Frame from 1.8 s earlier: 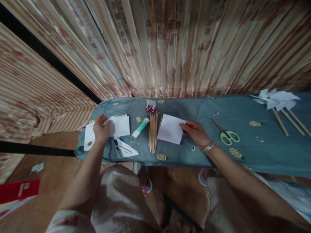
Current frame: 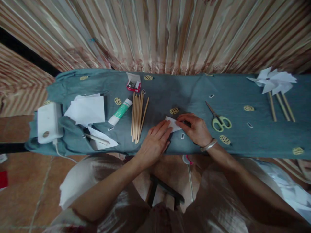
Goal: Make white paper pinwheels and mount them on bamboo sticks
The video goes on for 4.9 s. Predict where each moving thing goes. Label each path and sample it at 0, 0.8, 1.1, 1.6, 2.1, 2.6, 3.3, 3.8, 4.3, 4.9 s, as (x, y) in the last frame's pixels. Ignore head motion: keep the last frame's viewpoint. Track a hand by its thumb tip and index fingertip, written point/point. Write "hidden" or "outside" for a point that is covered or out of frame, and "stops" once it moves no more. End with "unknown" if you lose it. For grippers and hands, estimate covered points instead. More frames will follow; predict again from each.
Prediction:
white paper square: (171, 126) (171, 126) (170, 126) (170, 126) (170, 126) (170, 126) (172, 125) (171, 127) (171, 127) (170, 116)
left hand: (169, 141)/(173, 129) (174, 150)/(175, 132) (174, 150)/(175, 133) (174, 150)/(175, 133) (174, 150)/(175, 133) (175, 150)/(175, 132) (174, 150)/(173, 133) (158, 154)/(163, 141) (164, 137)/(166, 119) (169, 123)/(165, 126)
right hand: (177, 122)/(176, 124) (176, 121)/(177, 124) (176, 120)/(177, 124) (176, 120)/(177, 124) (176, 120)/(177, 124) (176, 120)/(177, 124) (176, 127)/(181, 114) (190, 122)/(189, 113) (178, 129)/(178, 126) (180, 122)/(184, 116)

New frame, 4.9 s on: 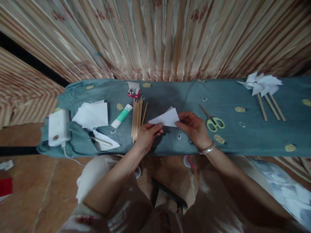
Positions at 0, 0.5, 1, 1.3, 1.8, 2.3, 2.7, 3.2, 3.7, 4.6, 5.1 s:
white paper square: (166, 118) (166, 110) (163, 115) (154, 108) (153, 108) (148, 105) (153, 110) (154, 110) (155, 111) (160, 114) (167, 118)
green-handled scissors: (211, 120) (211, 120) (211, 120) (210, 120) (206, 123) (179, 132) (178, 132) (178, 133) (178, 133) (179, 132) (185, 133)
left hand: (165, 123)/(162, 127) (160, 124)/(170, 116) (169, 123)/(165, 122) (163, 114)/(159, 116) (166, 113)/(161, 111) (159, 110)/(154, 107) (165, 116)/(162, 112) (166, 117)/(163, 114) (167, 117)/(164, 114) (172, 122)/(169, 119) (177, 126)/(175, 124)
right hand: (175, 122)/(179, 118) (169, 120)/(171, 119) (170, 121)/(171, 120) (209, 119)/(207, 117) (207, 129)/(209, 121) (180, 136)/(171, 131) (178, 138)/(170, 133) (178, 138)/(170, 134) (177, 138)/(171, 135) (177, 137)/(172, 135) (182, 139)/(178, 139)

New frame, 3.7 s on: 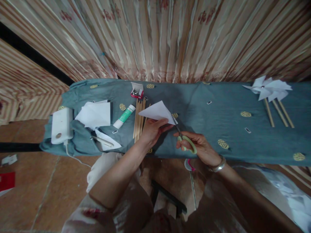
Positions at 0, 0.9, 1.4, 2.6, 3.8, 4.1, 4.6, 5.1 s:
white paper square: (158, 113) (164, 116) (170, 120) (171, 118) (170, 122) (168, 122) (174, 127) (179, 131)
green-handled scissors: (182, 137) (183, 136) (188, 137) (211, 130) (225, 123) stops
thin white paper sliver: hidden hidden hidden (183, 122) (185, 127) (182, 123) (197, 121) (213, 119)
left hand: (171, 120)/(167, 116) (176, 125)/(172, 121) (181, 129)/(178, 127) (181, 127)/(177, 122) (182, 131)/(178, 130) (180, 130)/(176, 126) (179, 123)/(178, 118) (180, 133)/(181, 128)
right hand: (180, 141)/(173, 137) (181, 141)/(175, 138) (185, 142)/(181, 142) (206, 130)/(210, 125) (194, 124)/(192, 120) (187, 126)/(183, 122) (193, 129)/(191, 118) (188, 125)/(187, 125)

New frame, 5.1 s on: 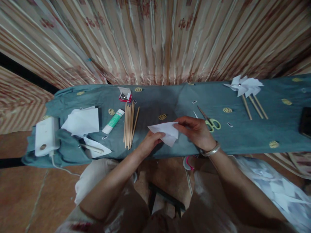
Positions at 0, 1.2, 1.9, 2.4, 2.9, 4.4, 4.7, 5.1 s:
left hand: (167, 134)/(168, 128) (165, 141)/(167, 140) (159, 139)/(162, 133) (170, 154)/(172, 141) (170, 156)/(171, 139) (163, 157)/(164, 140) (154, 159)/(157, 145) (153, 148)/(154, 138)
right hand: (173, 125)/(173, 125) (180, 138)/(175, 138) (172, 131)/(169, 133) (169, 129)/(168, 131) (167, 127)/(166, 129) (178, 130)/(180, 119) (184, 128)/(181, 120) (172, 135)/(170, 131)

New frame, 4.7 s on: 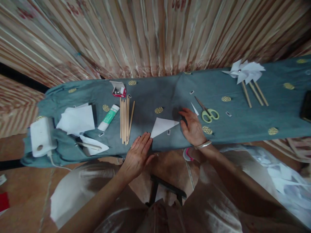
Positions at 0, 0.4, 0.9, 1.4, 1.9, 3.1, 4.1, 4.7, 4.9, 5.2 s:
white paper square: (162, 126) (161, 128) (163, 119) (159, 111) (145, 103) (146, 102) (134, 97) stops
green-handled scissors: (207, 112) (207, 112) (207, 112) (205, 111) (205, 106) (162, 105) (153, 128) stops
left hand: (152, 153)/(154, 139) (150, 142)/(150, 132) (163, 122)/(165, 124) (161, 118)/(159, 116) (146, 107)/(146, 107) (147, 106)/(143, 102) (137, 99)/(130, 95) stops
right hand: (182, 120)/(178, 113) (169, 128)/(167, 124) (175, 119)/(173, 119) (207, 115)/(210, 112) (208, 109)/(209, 105) (151, 111)/(157, 106) (148, 135)/(145, 127) (147, 134)/(145, 128) stops

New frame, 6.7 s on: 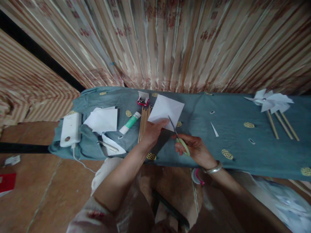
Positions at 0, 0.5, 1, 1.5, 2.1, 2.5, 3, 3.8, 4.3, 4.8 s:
white paper square: (166, 113) (167, 114) (165, 113) (166, 111) (185, 127) (198, 117) (170, 113) (167, 108) stops
green-handled scissors: (178, 138) (179, 138) (178, 139) (203, 126) (207, 116) (222, 114) (200, 121) (181, 141) stops
left hand: (171, 119)/(165, 115) (171, 120)/(167, 116) (170, 118)/(165, 114) (169, 118)/(165, 113) (179, 132)/(178, 134) (179, 125)/(178, 126) (168, 112)/(166, 113) (164, 108)/(163, 110) stops
right hand: (174, 145)/(170, 141) (175, 144)/(171, 140) (174, 147)/(171, 142) (196, 130)/(193, 124) (194, 121)/(198, 115) (206, 114)/(211, 113) (193, 120)/(187, 120) (176, 147)/(173, 146) stops

